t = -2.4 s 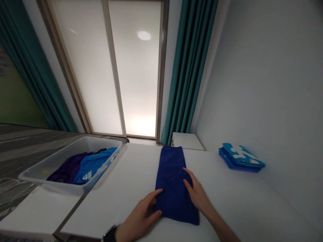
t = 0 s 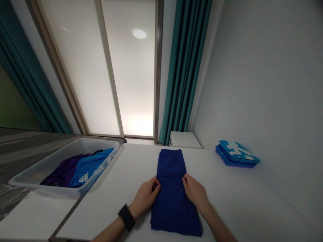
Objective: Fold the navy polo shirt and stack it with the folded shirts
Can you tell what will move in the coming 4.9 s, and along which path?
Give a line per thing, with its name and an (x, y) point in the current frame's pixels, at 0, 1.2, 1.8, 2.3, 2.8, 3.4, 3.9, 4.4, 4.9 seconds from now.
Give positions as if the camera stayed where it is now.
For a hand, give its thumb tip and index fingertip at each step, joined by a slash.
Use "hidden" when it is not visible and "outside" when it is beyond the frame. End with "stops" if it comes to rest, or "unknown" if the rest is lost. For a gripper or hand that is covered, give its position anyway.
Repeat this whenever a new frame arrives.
left hand: (159, 185)/(160, 188) (158, 199)/(166, 185) (159, 206)/(166, 189) (158, 175)/(161, 176) (158, 175)/(158, 179) (166, 193)/(171, 179) (167, 200)/(173, 183) (154, 198)/(166, 186) (148, 200)/(165, 183)
right hand: (183, 179)/(183, 182) (162, 207)/(160, 186) (168, 201)/(171, 182) (170, 200)/(169, 182) (159, 208)/(156, 190) (170, 195)/(173, 179) (171, 196)/(174, 180) (168, 226)/(161, 205) (173, 214)/(168, 206)

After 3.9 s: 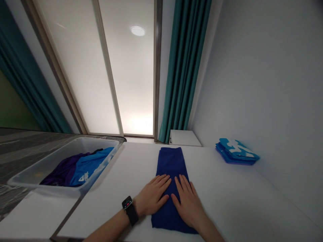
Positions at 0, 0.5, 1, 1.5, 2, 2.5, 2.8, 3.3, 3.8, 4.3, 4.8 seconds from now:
navy polo shirt: (173, 188) (173, 188) (173, 184) (172, 195) stops
left hand: (169, 198)/(174, 181) (155, 196)/(168, 184) (150, 198)/(166, 181) (157, 191)/(161, 190) (156, 189)/(157, 191) (163, 203)/(162, 185) (161, 198)/(161, 195) (163, 197)/(159, 199) (162, 187)/(157, 188) (159, 188)/(159, 181) (158, 189)/(161, 182)
right hand: (172, 194)/(175, 178) (169, 223)/(163, 203) (174, 211)/(169, 203) (172, 221)/(170, 216) (182, 191)/(182, 191) (185, 193)/(184, 193) (183, 195)/(181, 190) (185, 201)/(179, 195) (184, 191)/(176, 187) (176, 182)/(177, 181) (180, 183)/(179, 174)

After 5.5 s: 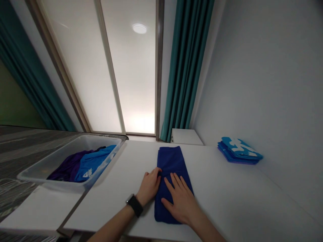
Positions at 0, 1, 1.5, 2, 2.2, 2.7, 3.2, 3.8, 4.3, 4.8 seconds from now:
navy polo shirt: (173, 184) (173, 184) (173, 184) (173, 184) (173, 184) (178, 191) (184, 183) (182, 183) (181, 182) (179, 182)
left hand: (158, 177)/(162, 173) (166, 202)/(168, 182) (165, 205)/(169, 182) (162, 202)/(169, 183) (158, 196)/(168, 183) (161, 211)/(170, 200) (164, 191)/(166, 185) (163, 191)/(164, 180) (160, 182)/(163, 174) (178, 185)/(178, 173)
right hand: (162, 200)/(165, 179) (171, 187)/(174, 174) (170, 187)/(174, 174) (173, 223)/(167, 196) (181, 209)/(170, 197) (190, 225)/(181, 216) (182, 169)/(179, 169) (171, 163)/(174, 166) (175, 165)/(174, 160) (178, 183)/(177, 170)

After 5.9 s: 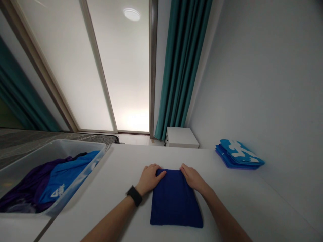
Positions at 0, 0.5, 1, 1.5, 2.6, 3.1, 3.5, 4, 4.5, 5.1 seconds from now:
navy polo shirt: (175, 197) (173, 195) (173, 195) (173, 195) (173, 187) (168, 188) (169, 190) (169, 189) (168, 189) (171, 188)
left hand: (165, 171)/(162, 173) (164, 169)/(161, 173) (163, 175)/(166, 167) (169, 194)/(172, 175) (153, 171)/(149, 187) (150, 173)/(153, 172) (149, 179)/(151, 177) (150, 187)/(151, 178) (148, 186)/(151, 178) (155, 181)/(159, 168)
right hand: (181, 168)/(180, 173) (164, 191)/(165, 175) (168, 188)/(167, 173) (172, 185)/(175, 171) (164, 181)/(167, 167) (165, 183)/(161, 172) (159, 172)/(152, 177) (154, 173)/(152, 178) (154, 172)/(151, 174) (162, 175)/(157, 172)

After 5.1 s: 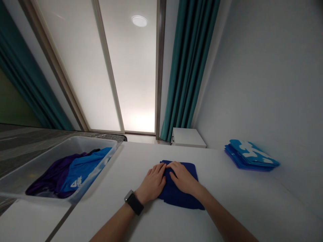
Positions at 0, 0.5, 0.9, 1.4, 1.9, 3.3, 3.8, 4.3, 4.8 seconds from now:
navy polo shirt: (181, 184) (181, 184) (181, 184) (181, 184) (181, 184) (174, 148) (171, 187) stops
left hand: (164, 178)/(168, 165) (168, 180)/(171, 166) (176, 195)/(177, 169) (174, 187)/(175, 168) (170, 182)/(173, 167) (153, 160)/(158, 158) (155, 165)/(156, 163) (158, 164)/(160, 158) (158, 162)/(160, 158)
right hand: (172, 172)/(167, 169) (176, 183)/(176, 166) (177, 181)/(177, 166) (183, 177)/(186, 165) (195, 172)/(197, 164) (179, 161)/(171, 152) (170, 212)/(161, 191) (179, 169)/(174, 163) (178, 167)/(172, 164)

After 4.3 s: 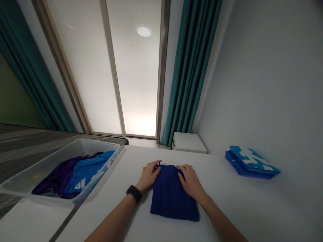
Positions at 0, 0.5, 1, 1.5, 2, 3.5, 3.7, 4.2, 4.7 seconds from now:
left hand: (159, 168)/(162, 162) (160, 166)/(162, 162) (160, 169)/(163, 169) (163, 171)/(165, 170) (161, 167)/(163, 168) (166, 183)/(165, 170) (166, 183)/(165, 169) (161, 176)/(159, 164) (173, 193)/(173, 175)
right hand: (180, 173)/(175, 167) (179, 171)/(173, 168) (178, 172)/(175, 172) (178, 173)/(175, 175) (179, 171)/(175, 168) (174, 182)/(170, 171) (175, 181)/(172, 170) (184, 175)/(180, 168) (182, 173)/(178, 169)

